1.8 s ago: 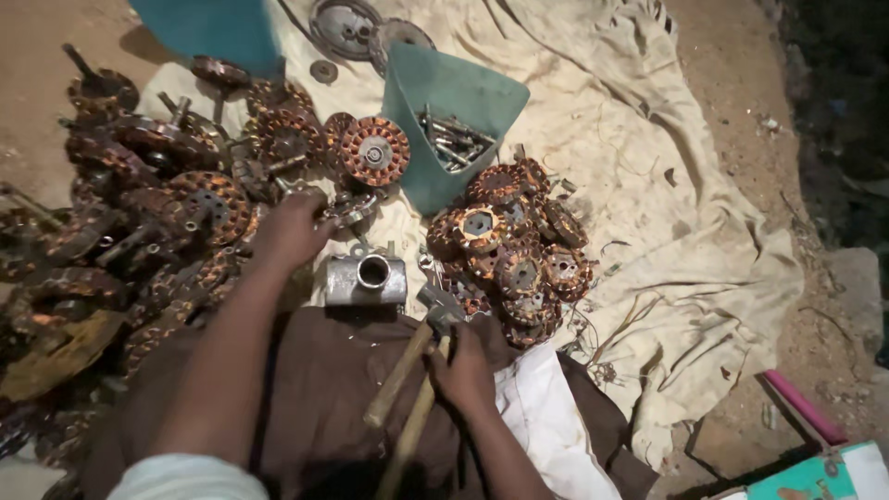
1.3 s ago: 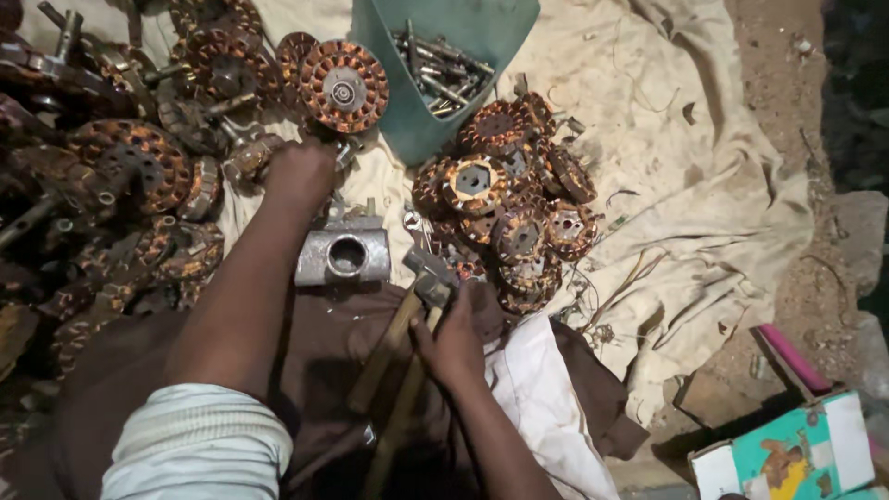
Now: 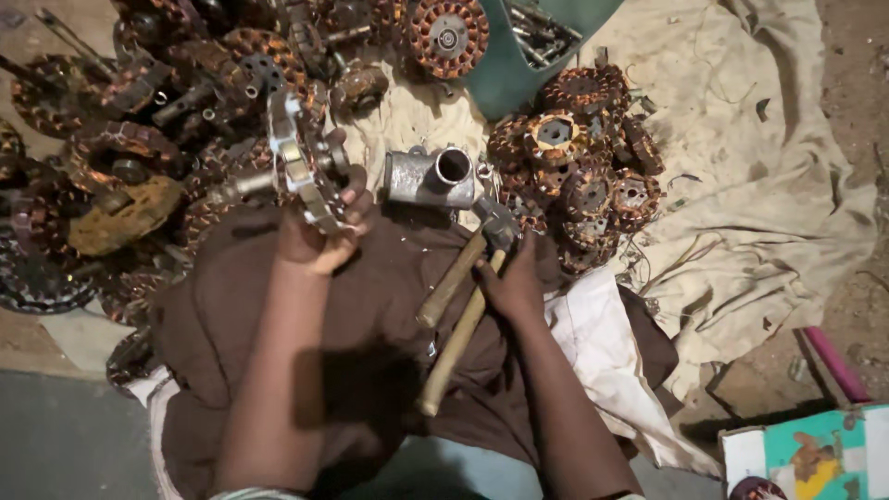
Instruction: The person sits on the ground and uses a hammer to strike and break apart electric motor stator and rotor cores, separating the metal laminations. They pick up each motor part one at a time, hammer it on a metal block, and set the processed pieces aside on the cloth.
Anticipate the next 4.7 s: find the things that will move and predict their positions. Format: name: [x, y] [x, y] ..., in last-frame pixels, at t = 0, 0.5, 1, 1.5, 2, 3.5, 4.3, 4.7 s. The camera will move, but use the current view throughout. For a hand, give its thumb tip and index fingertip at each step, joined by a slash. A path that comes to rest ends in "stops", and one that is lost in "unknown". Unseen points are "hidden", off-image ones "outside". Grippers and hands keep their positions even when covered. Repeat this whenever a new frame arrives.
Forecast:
white-rimmed copper-wound stator: [306, 164] [267, 156] [304, 146] [394, 167] [458, 171] [460, 180] [460, 200] [426, 194]
large long-handled hammer: [468, 317] [459, 321] [452, 319] [460, 334] [469, 340] [478, 349] [578, 413] outside
left hand: [303, 185]/[345, 141] [265, 179]/[340, 172] [300, 180]/[332, 155] [361, 163]/[360, 146] [423, 158]/[417, 151] [426, 155]/[414, 159] [432, 135]/[419, 153] [410, 121]/[402, 142]
right hand: [479, 262]/[534, 224] [469, 263]/[524, 225] [458, 263]/[511, 223] [473, 272]/[522, 237] [481, 280]/[532, 241] [492, 288]/[540, 250] [605, 333]/[576, 332] outside

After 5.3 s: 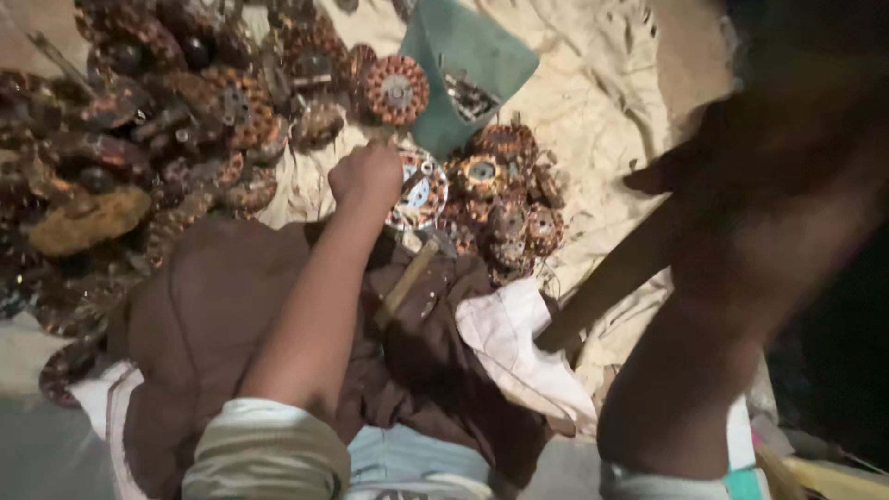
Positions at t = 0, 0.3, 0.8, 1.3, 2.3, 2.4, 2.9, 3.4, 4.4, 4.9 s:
white-rimmed copper-wound stator: [413, 189] [405, 188] [405, 192] [396, 195] [397, 204] [399, 203] [395, 207] [395, 207] [383, 217] [376, 230]
large long-handled hammer: [660, 236] [498, 253] [499, 225] [576, 230] [706, 279] [639, 262] [654, 295] [626, 317] [503, 337] [477, 412]
left hand: [391, 141]/[380, 159] [378, 159]/[373, 161] [379, 143]/[372, 159] [376, 147]/[368, 167] [376, 158]/[363, 165] [375, 165]/[367, 172] [371, 160]/[365, 175] [369, 165]/[365, 176] [354, 180]/[348, 189] [370, 186]/[382, 197]
right hand: [736, 156]/[792, 86] [469, 201]/[492, 153] [498, 188]/[516, 140] [559, 190]/[591, 129] [765, 246]/[774, 198] [673, 220]/[685, 174] [698, 275]/[727, 214] [677, 277]/[669, 242] [504, 341]/[501, 326] [469, 384]/[469, 396]

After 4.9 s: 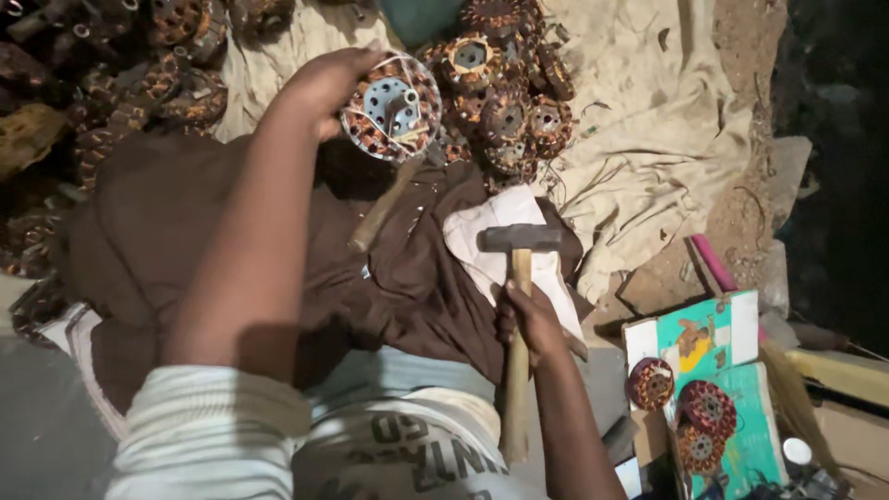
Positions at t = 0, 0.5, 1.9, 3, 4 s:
white-rimmed copper-wound stator: [390, 106] [353, 71] [341, 70] [353, 62] [352, 65]
large long-handled hammer: [520, 312] [518, 309] [510, 313] [443, 108] [680, 124]
left hand: [377, 41]/[394, 59] [290, 36]/[313, 37] outside/[294, 18] outside/[304, 17] outside/[301, 27]
right hand: [510, 284]/[510, 296] [508, 279]/[509, 294] [515, 269]/[495, 284] [427, 79]/[435, 52] outside/[737, 2]

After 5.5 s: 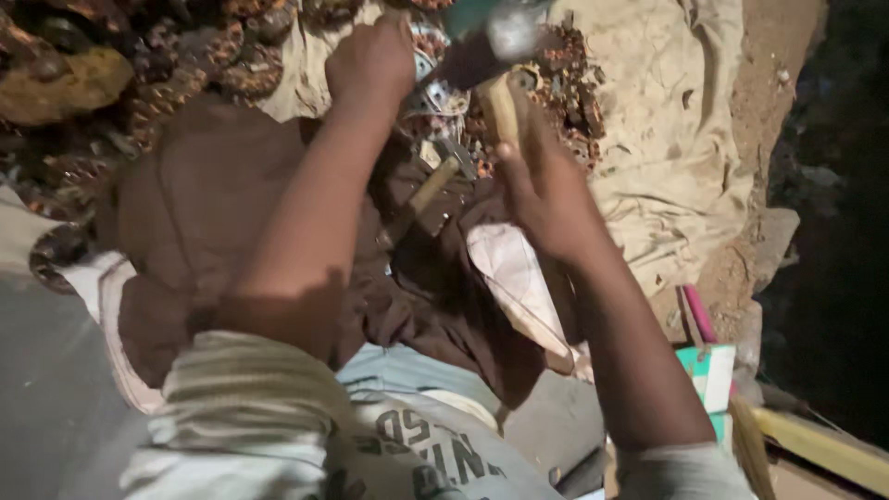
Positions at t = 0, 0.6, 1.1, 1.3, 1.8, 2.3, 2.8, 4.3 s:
white-rimmed copper-wound stator: [433, 76] [422, 81] [422, 89] [424, 80] [425, 87] [425, 89] [414, 88] [402, 102]
large long-handled hammer: [517, 153] [519, 175] [572, 152] [565, 141] [524, 172] [498, 170] [574, 131] [624, 139]
left hand: [399, 19]/[385, 33] [399, 16]/[389, 36] [403, 19]/[388, 41] [391, 13]/[380, 26] [397, 29]/[392, 38] [396, 20]/[384, 50] [389, 29]/[381, 49] [380, 44]/[367, 63]
right hand: [519, 134]/[553, 69] [518, 150]/[532, 98] [567, 128]/[603, 93] [550, 141]/[568, 97] [519, 139]/[525, 97] [490, 146]/[497, 108] [545, 97]/[586, 21] [602, 161]/[633, 101]

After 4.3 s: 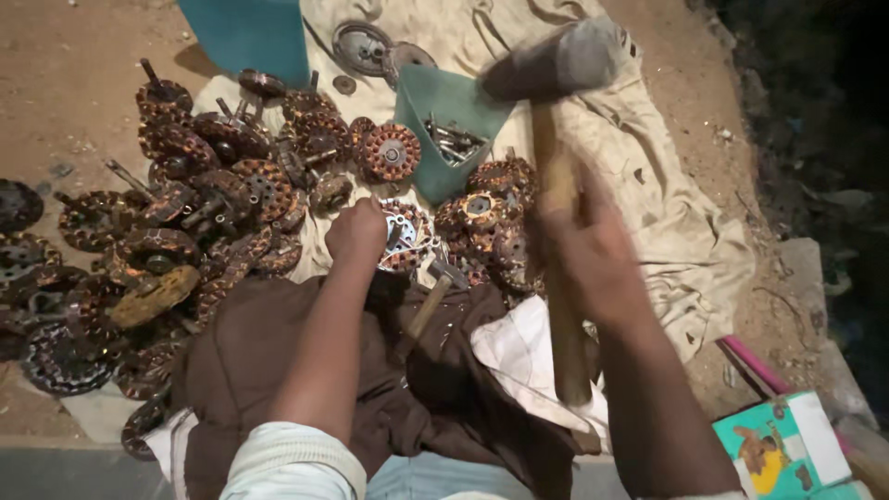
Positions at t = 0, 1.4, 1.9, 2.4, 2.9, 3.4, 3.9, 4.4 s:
white-rimmed copper-wound stator: [401, 235] [399, 238] [397, 239] [396, 240] [397, 251] [404, 308] [401, 381] [417, 399]
large long-handled hammer: [556, 194] [491, 215] [509, 211] [481, 244] [476, 344] [436, 337] [392, 330] [392, 330]
left hand: [374, 198]/[369, 214] [376, 197]/[369, 214] [375, 200]/[369, 213] [372, 204]/[367, 217] [369, 215]/[366, 233] [360, 279]/[369, 292] [352, 342]/[390, 339] [394, 370]/[409, 351]
right hand: [543, 214]/[557, 169] [486, 240]/[509, 191] [513, 246]/[532, 190] [480, 258]/[491, 218] [468, 325]/[479, 295] [451, 345]/[460, 317] [429, 397]/[421, 372] [421, 416]/[424, 390]

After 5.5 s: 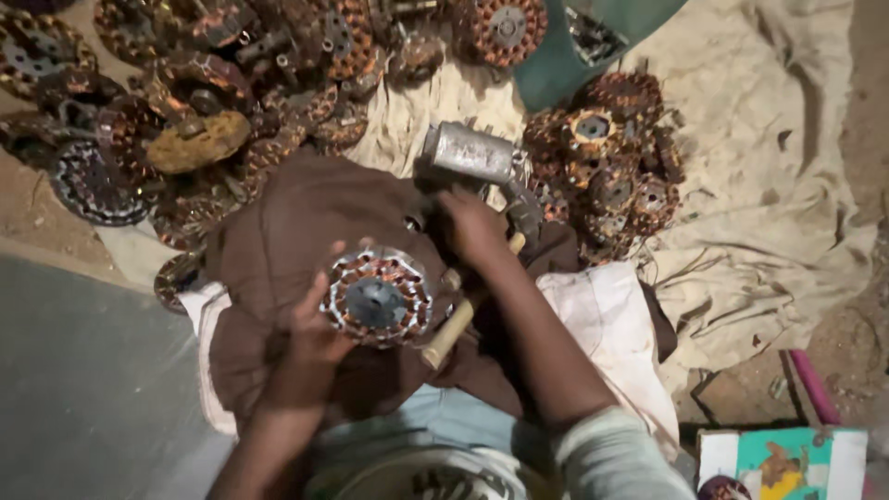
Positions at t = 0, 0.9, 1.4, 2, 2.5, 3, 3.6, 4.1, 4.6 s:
white-rimmed copper-wound stator: [376, 297] [414, 320] [412, 329] [414, 322] [463, 276] [502, 123] [495, 131] [483, 135] [491, 133]
large long-handled hammer: [475, 294] [475, 294] [475, 294] [475, 294] [506, 267] [488, 277] [652, 232] [615, 224] [577, 230]
short steel pipe: [428, 219] [507, 266] [571, 282] [817, 45] hidden hidden hidden hidden hidden
left hand: [321, 275]/[347, 246] [405, 292]/[420, 278] [408, 294]/[420, 288] [409, 287]/[422, 280] [471, 249]/[475, 227] [502, 141]/[499, 106] [473, 152]/[479, 127] [476, 148]/[474, 122] [463, 146]/[471, 137]
right hand: [443, 221]/[435, 200] [532, 259]/[490, 248] [605, 270]/[571, 237] [765, 24]/[827, 9] [520, 246]/[559, 222] [486, 235]/[543, 211] [642, 176]/[635, 166] [573, 147]/[586, 119] [547, 176]/[600, 117]

